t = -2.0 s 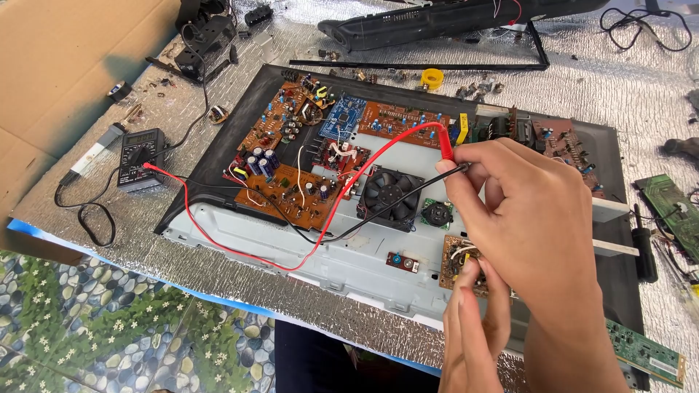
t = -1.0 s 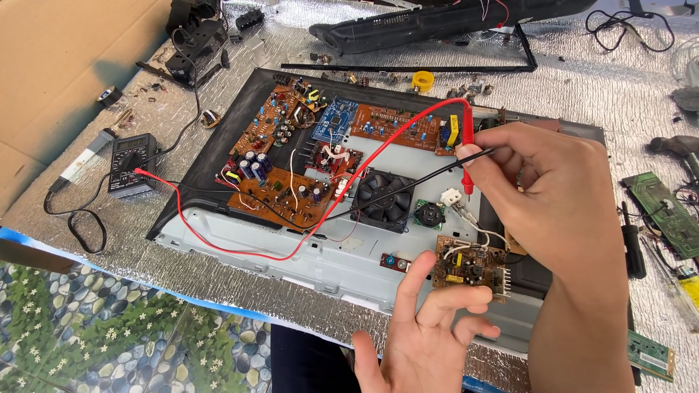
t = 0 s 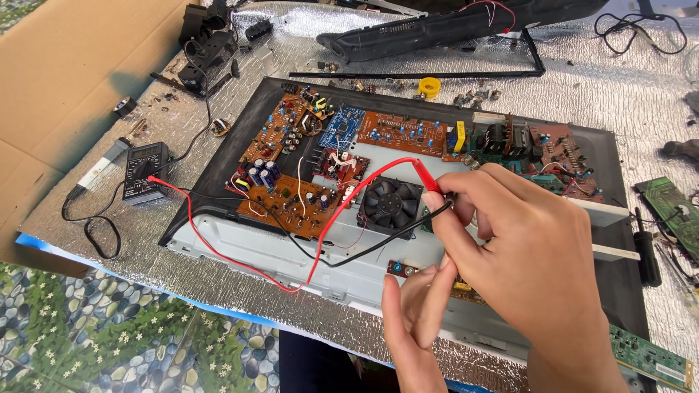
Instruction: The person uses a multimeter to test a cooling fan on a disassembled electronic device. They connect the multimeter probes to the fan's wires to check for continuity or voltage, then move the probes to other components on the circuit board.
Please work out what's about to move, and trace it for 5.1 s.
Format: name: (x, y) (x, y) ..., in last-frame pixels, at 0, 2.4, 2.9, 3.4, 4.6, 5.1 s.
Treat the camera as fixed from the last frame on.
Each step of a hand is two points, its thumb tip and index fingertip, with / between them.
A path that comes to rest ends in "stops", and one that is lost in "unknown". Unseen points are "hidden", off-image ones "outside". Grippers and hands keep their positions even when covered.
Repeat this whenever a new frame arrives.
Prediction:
red multimeter probe: (429, 182) (452, 155) (453, 155) (454, 154) (457, 158) (452, 153)
black multimeter probe: (449, 201) (473, 173) (474, 172) (476, 174) (478, 176) (473, 171)
right hand: (446, 193)/(441, 201) (465, 168)/(459, 169) (473, 174)/(458, 171) (464, 168)/(462, 171) (474, 178)/(466, 177) (472, 176)/(459, 167)

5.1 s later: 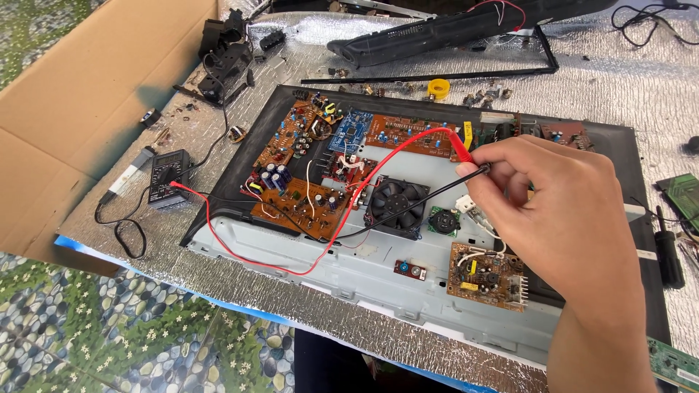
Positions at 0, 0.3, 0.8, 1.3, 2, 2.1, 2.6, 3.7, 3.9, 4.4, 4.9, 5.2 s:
red multimeter probe: (462, 152) (464, 148) (457, 153) (459, 155) (466, 147) (467, 148) (465, 149) (460, 153) (458, 151) (444, 164) stops
black multimeter probe: (484, 169) (486, 167) (479, 171) (480, 171) (487, 164) (488, 165) (487, 167) (482, 171) (480, 169) (465, 181) (470, 177) (470, 178)
right hand: (483, 175)/(470, 166) (484, 175)/(474, 163) (478, 177)/(467, 166) (474, 175)/(467, 160) (467, 159)/(472, 158) (481, 166)/(474, 159) (484, 171)/(472, 165) (478, 174)/(468, 167) (479, 174)/(464, 168) (463, 179)/(455, 179) (470, 182)/(457, 174) (470, 183)/(459, 175)

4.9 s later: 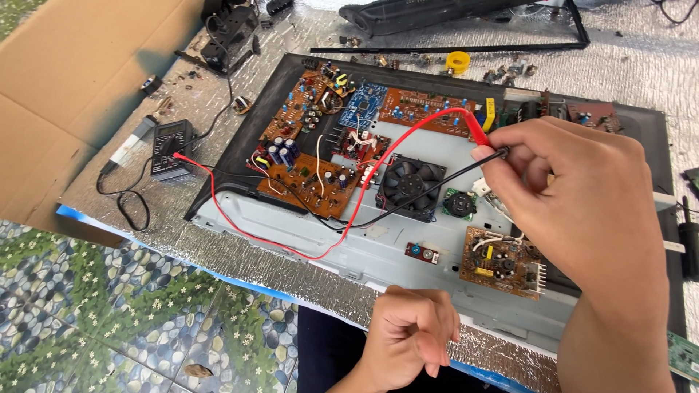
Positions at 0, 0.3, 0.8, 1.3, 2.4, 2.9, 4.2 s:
red multimeter probe: (478, 133) (480, 134) (476, 135) (474, 136) (473, 137) (473, 136) (464, 142)
black multimeter probe: (502, 153) (503, 154) (498, 152) (497, 152) (496, 154) (496, 152) (488, 159)
left hand: (434, 351)/(437, 363) (377, 351)/(420, 282) (323, 345)/(389, 241) (444, 332)/(400, 273) (424, 354)/(414, 264) (465, 343)/(455, 331) (421, 344)/(429, 274)
right hand: (502, 159)/(488, 150) (502, 160)/(490, 150) (499, 159)/(485, 151) (496, 160)/(482, 152) (493, 159)/(483, 153) (490, 160)/(481, 153) (480, 164)/(478, 166)

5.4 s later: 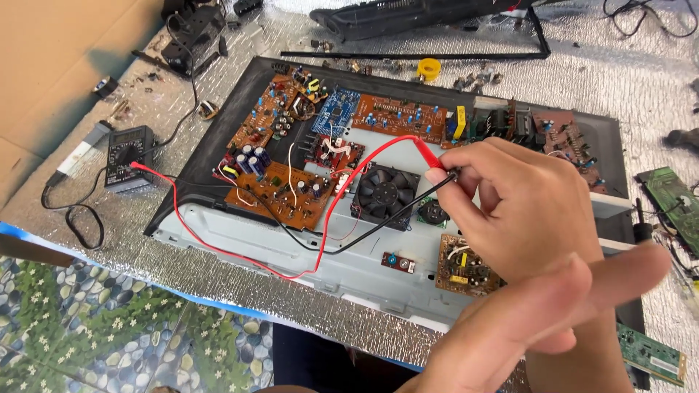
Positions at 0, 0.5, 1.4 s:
left hand: (484, 321)/(514, 249) (412, 153)/(422, 134) (386, 333)/(408, 198)
right hand: (443, 174)/(440, 177) (443, 177)/(437, 174) (459, 184)/(445, 179)

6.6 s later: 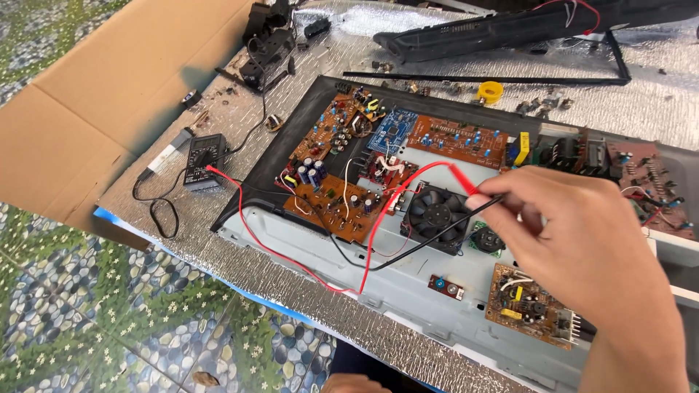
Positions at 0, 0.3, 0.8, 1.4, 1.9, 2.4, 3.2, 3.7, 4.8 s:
red multimeter probe: (465, 183) (449, 208) (460, 171) (460, 107) (446, 167) (448, 167) (442, 162) stops
black multimeter probe: (498, 198) (481, 218) (519, 188) (515, 190) (491, 215) (491, 207) (476, 209) stops
right hand: (486, 208)/(485, 206) (463, 235)/(472, 230) (489, 178)/(477, 170) (522, 216)/(529, 200) (512, 206)/(500, 210) (493, 208)/(483, 214) (472, 211)/(466, 213) stops

